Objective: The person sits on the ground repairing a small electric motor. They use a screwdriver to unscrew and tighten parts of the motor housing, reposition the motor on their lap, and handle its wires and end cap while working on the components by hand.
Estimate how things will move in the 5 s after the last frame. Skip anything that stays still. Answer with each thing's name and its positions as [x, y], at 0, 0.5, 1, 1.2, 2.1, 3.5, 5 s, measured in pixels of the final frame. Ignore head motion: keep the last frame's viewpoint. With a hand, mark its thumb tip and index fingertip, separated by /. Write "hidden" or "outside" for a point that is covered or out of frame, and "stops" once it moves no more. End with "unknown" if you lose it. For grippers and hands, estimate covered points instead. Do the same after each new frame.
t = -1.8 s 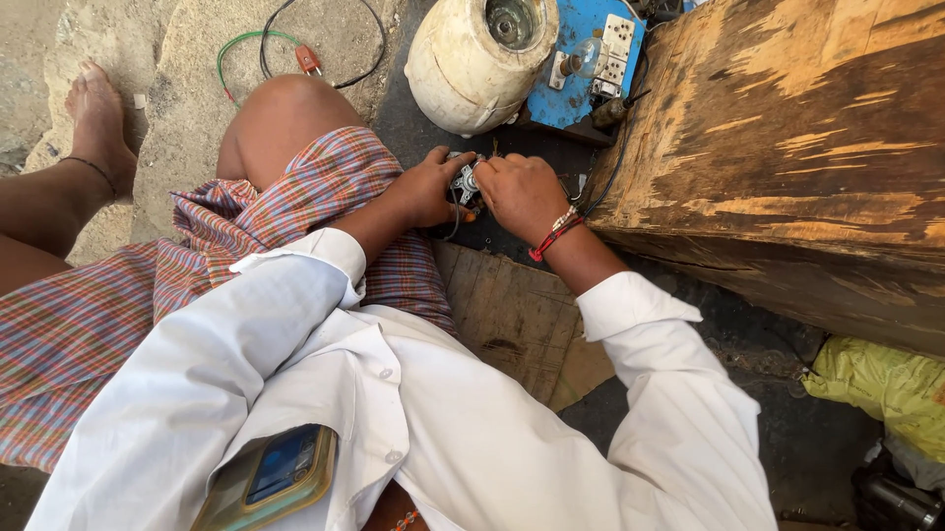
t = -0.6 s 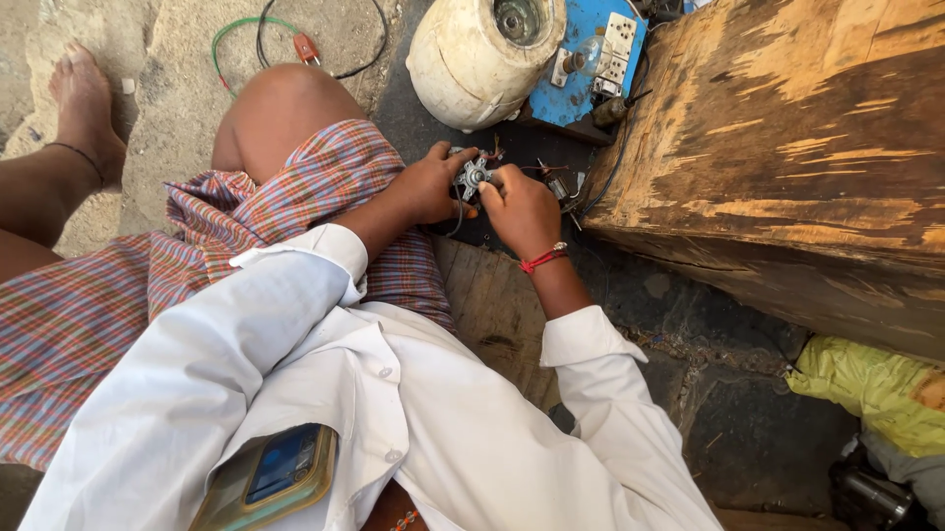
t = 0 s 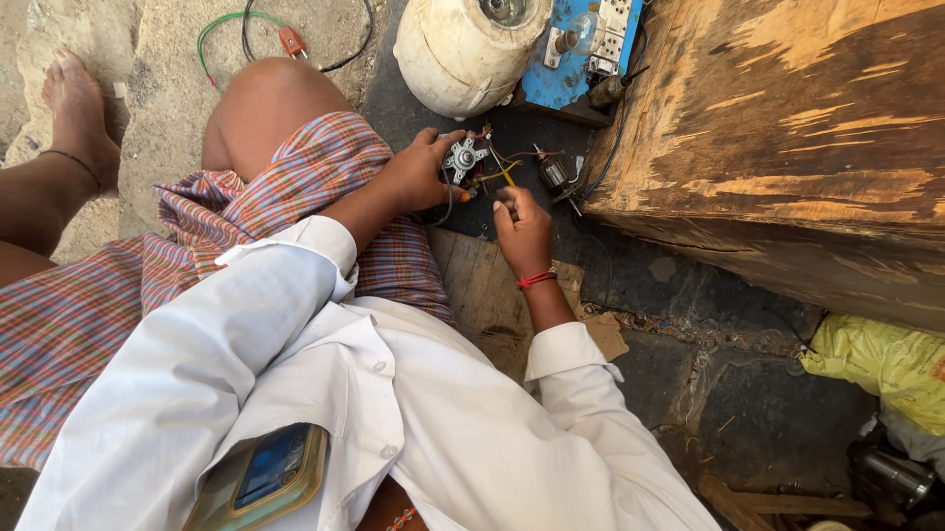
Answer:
small electric motor with silver end cap and wires: [462, 161] [451, 149] [448, 145] [448, 146] [455, 159] [467, 166] [471, 174]
screwdriver with green handle and yellow shaft: [509, 181] [509, 181] [509, 181] [509, 181] [509, 181] [656, 204] [551, 176]
left hand: [463, 203]/[462, 130] [453, 178]/[447, 119] [450, 158]/[444, 129] [449, 157]/[444, 130] [453, 187]/[453, 131] [459, 200]/[469, 143] [461, 205]/[476, 147]
right hand: [497, 204]/[500, 194] [441, 204]/[462, 186] [455, 188]/[465, 171] [459, 190]/[466, 171] [490, 204]/[498, 197] [686, 244]/[697, 225] [594, 174]/[597, 162]

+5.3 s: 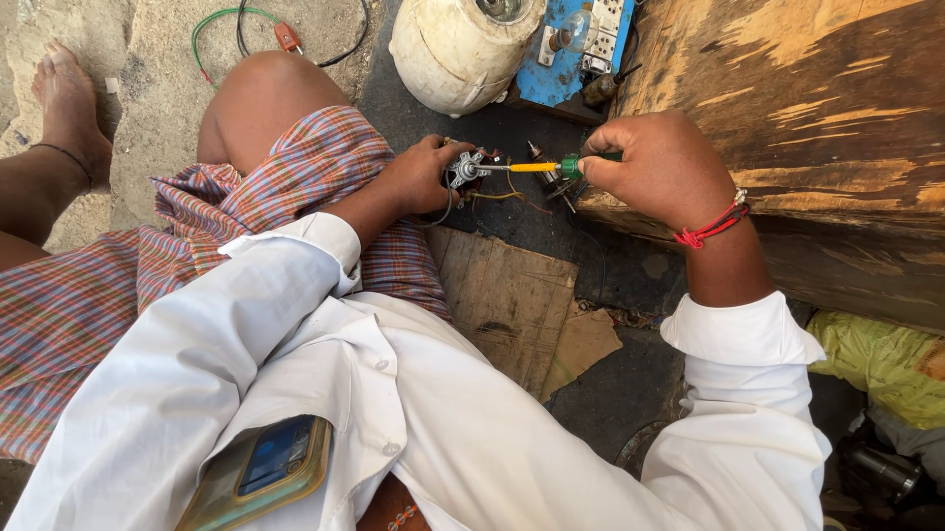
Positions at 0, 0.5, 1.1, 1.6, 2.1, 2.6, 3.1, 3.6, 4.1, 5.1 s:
screwdriver with green handle and yellow shaft: [545, 167] [541, 168] [534, 166] [534, 155] [531, 158] [530, 158] [530, 155] [526, 149] [524, 154] [524, 163]
left hand: [456, 203]/[470, 146] [456, 204]/[471, 148] [463, 205]/[475, 146] [465, 201]/[471, 142] [466, 200]/[471, 141] [463, 200]/[467, 138] [462, 198]/[468, 137] [458, 193]/[460, 134] [456, 186]/[451, 130] [460, 196]/[459, 146]
right hand: [586, 166]/[593, 150] [576, 159]/[592, 145] [570, 175]/[570, 151] [570, 157]/[574, 138] [554, 163]/[573, 149] [558, 165]/[566, 149] [560, 159]/[563, 144] [552, 155]/[556, 145] [554, 161]/[558, 147] [555, 164]/[559, 155]

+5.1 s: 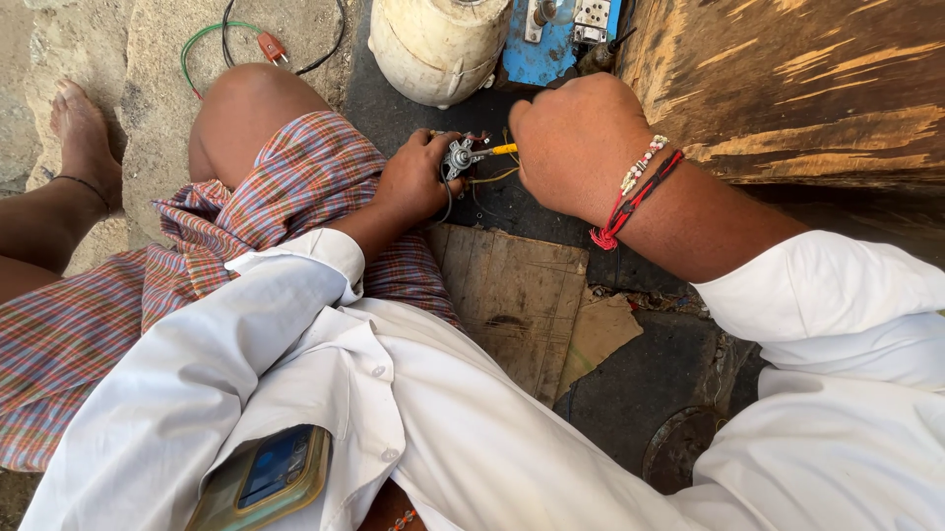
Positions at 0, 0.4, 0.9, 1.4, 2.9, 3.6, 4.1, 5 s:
small electric motor with silver end cap and wires: [458, 158] [460, 159] [458, 157] [462, 165] [458, 154] [438, 135] [451, 138] [441, 132]
screwdriver with green handle and yellow shaft: [511, 148] [508, 151] [507, 149] [517, 155] [551, 146] [546, 199] [561, 216] hidden
left hand: [460, 187]/[455, 134] [461, 187]/[457, 135] [457, 183]/[452, 132] [460, 192]/[461, 138] [458, 179]/[453, 128] [442, 158]/[432, 106] [451, 168]/[442, 110] [450, 155]/[441, 105]
right hand: [544, 145]/[548, 135] [546, 151]/[540, 134] [548, 147]/[547, 136] [551, 156]/[552, 151] [568, 189]/[587, 170] [552, 219]/[560, 204] [486, 160]/[495, 150] [446, 131]/[455, 127]

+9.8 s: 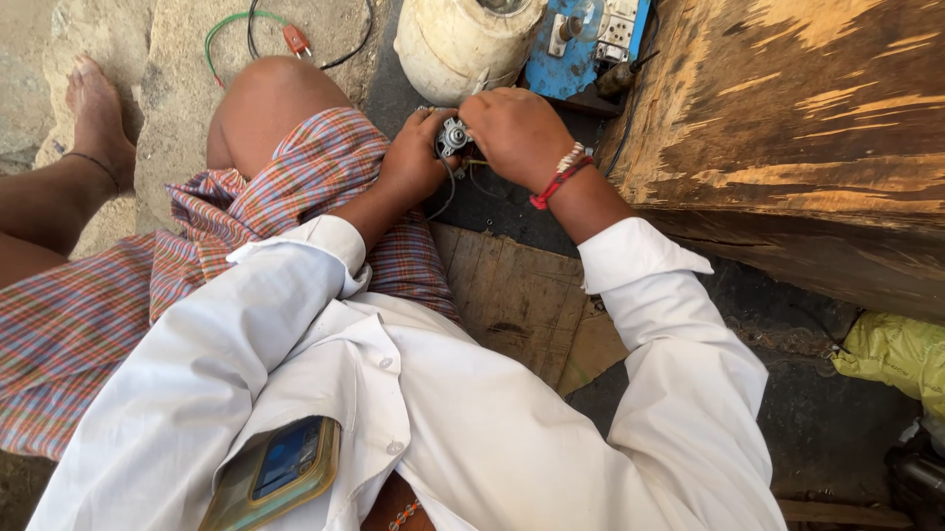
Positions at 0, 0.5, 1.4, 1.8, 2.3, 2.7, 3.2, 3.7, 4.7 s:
small electric motor with silver end cap and wires: [453, 139] [453, 138] [447, 136] [447, 133] [446, 133] [449, 134] [448, 137] [452, 134] [486, 164]
left hand: [458, 160]/[454, 112] [454, 162]/[450, 107] [450, 160]/[444, 108] [449, 160]/[443, 108] [448, 161]/[440, 109] [450, 161]/[444, 107] [449, 162]/[443, 108] [456, 163]/[437, 98] [469, 141]/[464, 144]
right hand: [469, 131]/[478, 123] [482, 208]/[487, 206] [483, 161]/[481, 138] [529, 189]/[521, 172] [493, 182]/[497, 174] [533, 199]/[544, 197] [471, 160]/[466, 146] [487, 127]/[452, 120] [522, 167]/[501, 149]

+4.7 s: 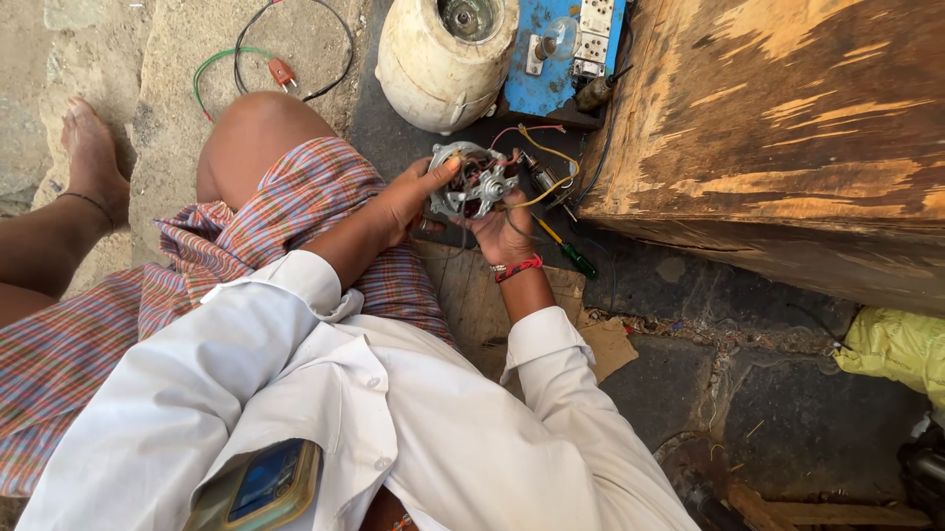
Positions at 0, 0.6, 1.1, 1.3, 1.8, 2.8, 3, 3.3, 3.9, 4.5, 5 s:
small electric motor with silver end cap and wires: [471, 183] [454, 184] [451, 198] [449, 206] [442, 176] [450, 138] [443, 142] [449, 152] [462, 162] [459, 157] [458, 140]
left hand: [452, 162]/[449, 164] [431, 154]/[451, 154] [435, 163]/[453, 165] [443, 184]/[454, 178] [435, 169]/[434, 146] [451, 187]/[462, 131] [442, 185]/[455, 142] [444, 201]/[459, 159] [453, 195]/[462, 185] [449, 191]/[461, 180] [450, 184]/[466, 161]
right hand: [507, 184]/[485, 167] [486, 182]/[475, 154] [485, 186]/[467, 155] [482, 191]/[458, 160] [535, 168]/[525, 166] [492, 167]/[469, 150] [477, 170]/[457, 156] [483, 171]/[469, 155] [476, 176]/[471, 159] [472, 173]/[469, 158] [476, 153]/[469, 144]

